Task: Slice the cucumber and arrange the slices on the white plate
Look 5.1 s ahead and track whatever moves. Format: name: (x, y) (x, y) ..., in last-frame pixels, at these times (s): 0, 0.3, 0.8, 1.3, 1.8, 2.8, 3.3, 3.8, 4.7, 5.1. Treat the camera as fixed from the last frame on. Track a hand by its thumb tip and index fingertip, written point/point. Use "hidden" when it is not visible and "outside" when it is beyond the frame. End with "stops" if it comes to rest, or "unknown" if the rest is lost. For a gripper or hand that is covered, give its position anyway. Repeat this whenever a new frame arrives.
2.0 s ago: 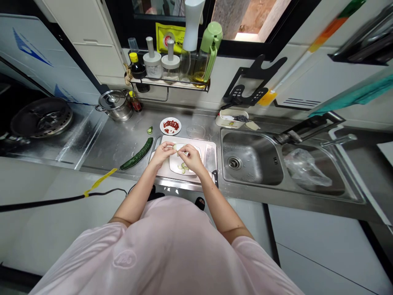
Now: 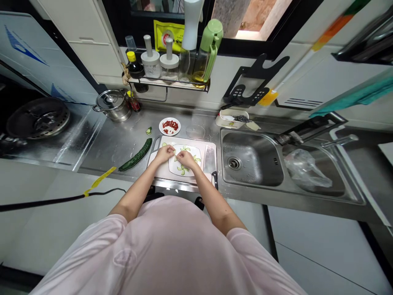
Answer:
left hand: (174, 154)/(174, 151) (172, 155)/(174, 151) (172, 154)/(174, 151) (172, 155)/(173, 153) (173, 155)/(173, 153) (172, 154)/(173, 152) (172, 154)/(174, 153) (172, 154)/(173, 153) (165, 146)/(162, 142) (165, 146)/(163, 143)
right hand: (178, 157)/(177, 159) (177, 157)/(177, 159) (177, 157)/(177, 158) (176, 157)/(177, 158) (175, 159)/(176, 158) (175, 159)/(175, 157) (175, 159)/(174, 157) (175, 158)/(174, 157) (207, 164)/(206, 161) (206, 165)/(205, 161)

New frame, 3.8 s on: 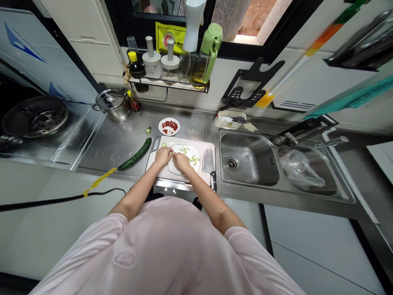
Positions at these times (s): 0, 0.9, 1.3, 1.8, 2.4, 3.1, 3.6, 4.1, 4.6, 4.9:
thin cucumber slice: (164, 145) (164, 145) (164, 144) (164, 144) (171, 140) (179, 141) (183, 143) (181, 144) (179, 143) (175, 141)
left hand: (172, 154)/(173, 153) (165, 146)/(162, 142) (165, 146)/(162, 143) (165, 146)/(163, 143) (171, 142)/(167, 137) (183, 146)/(177, 137) (180, 141)/(188, 153) (181, 140)/(183, 150) (178, 144)/(177, 144) (179, 145)/(174, 142)
right hand: (174, 157)/(173, 156) (206, 164)/(205, 161) (205, 164)/(204, 161) (205, 164)/(203, 161) (202, 158)/(201, 155) (182, 141)/(182, 143) (185, 137)/(184, 141) (183, 140)/(183, 144) stops

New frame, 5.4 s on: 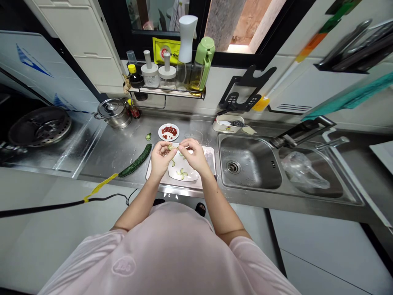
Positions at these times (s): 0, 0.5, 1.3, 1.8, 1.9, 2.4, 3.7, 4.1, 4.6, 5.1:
thin cucumber slice: (173, 147) (172, 148) (173, 158) stops
left hand: (177, 150)/(171, 145) (175, 149)/(170, 143) (172, 160)/(170, 156) (171, 161)/(171, 158) (171, 161)/(171, 158) (171, 161)/(171, 158) (170, 161)/(171, 160) (170, 161)/(171, 160) (166, 152)/(167, 151) (162, 138)/(162, 135)
right hand: (179, 146)/(180, 150) (180, 146)/(180, 150) (176, 158)/(177, 160) (176, 160)/(177, 161) (176, 160)/(177, 162) (177, 160)/(177, 161) (177, 160)/(178, 160) (177, 160)/(178, 160) (191, 154)/(190, 151) (202, 163)/(201, 161)

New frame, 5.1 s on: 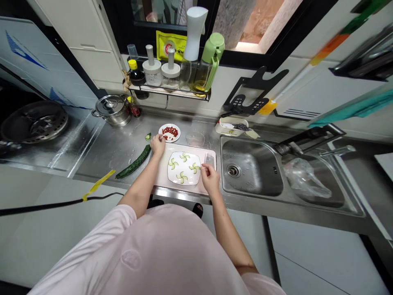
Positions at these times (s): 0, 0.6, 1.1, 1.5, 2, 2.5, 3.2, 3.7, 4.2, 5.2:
small red chili piece: hidden hidden hidden (163, 132) (171, 133) (181, 138) (184, 148) (183, 151) (185, 154) (185, 155)
left hand: (162, 139)/(162, 136) (164, 134)/(164, 130) (161, 132)/(163, 131) (160, 129)/(162, 129) (172, 133)/(171, 131) (180, 139)/(180, 136) (184, 149)/(186, 144) (182, 151)/(184, 145) (180, 152)/(182, 148) (183, 156)/(184, 151)
right hand: (203, 168)/(202, 166) (204, 170)/(202, 168) (203, 168)/(202, 166) (202, 168)/(201, 166) (195, 155)/(193, 154) (186, 142)/(184, 143) (186, 150)/(185, 151) (187, 152)/(186, 153) (187, 154)/(187, 155) (187, 156)/(186, 157)

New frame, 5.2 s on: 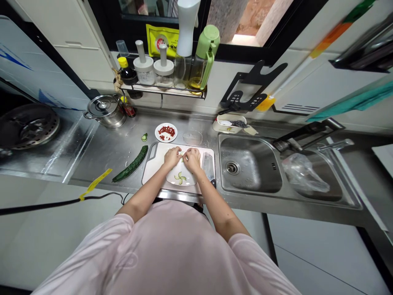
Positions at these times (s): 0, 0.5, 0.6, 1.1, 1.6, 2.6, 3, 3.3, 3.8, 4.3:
left hand: (181, 156)/(182, 151) (181, 156)/(181, 151) (182, 156)/(181, 151) (181, 155)/(181, 151) (181, 155)/(181, 151) (167, 139)/(169, 137) stops
right hand: (184, 156)/(184, 157) (185, 156)/(185, 157) (185, 156)/(185, 157) (185, 156)/(185, 157) (185, 156)/(185, 156) (189, 163)/(189, 163) (191, 164)/(191, 164) stops

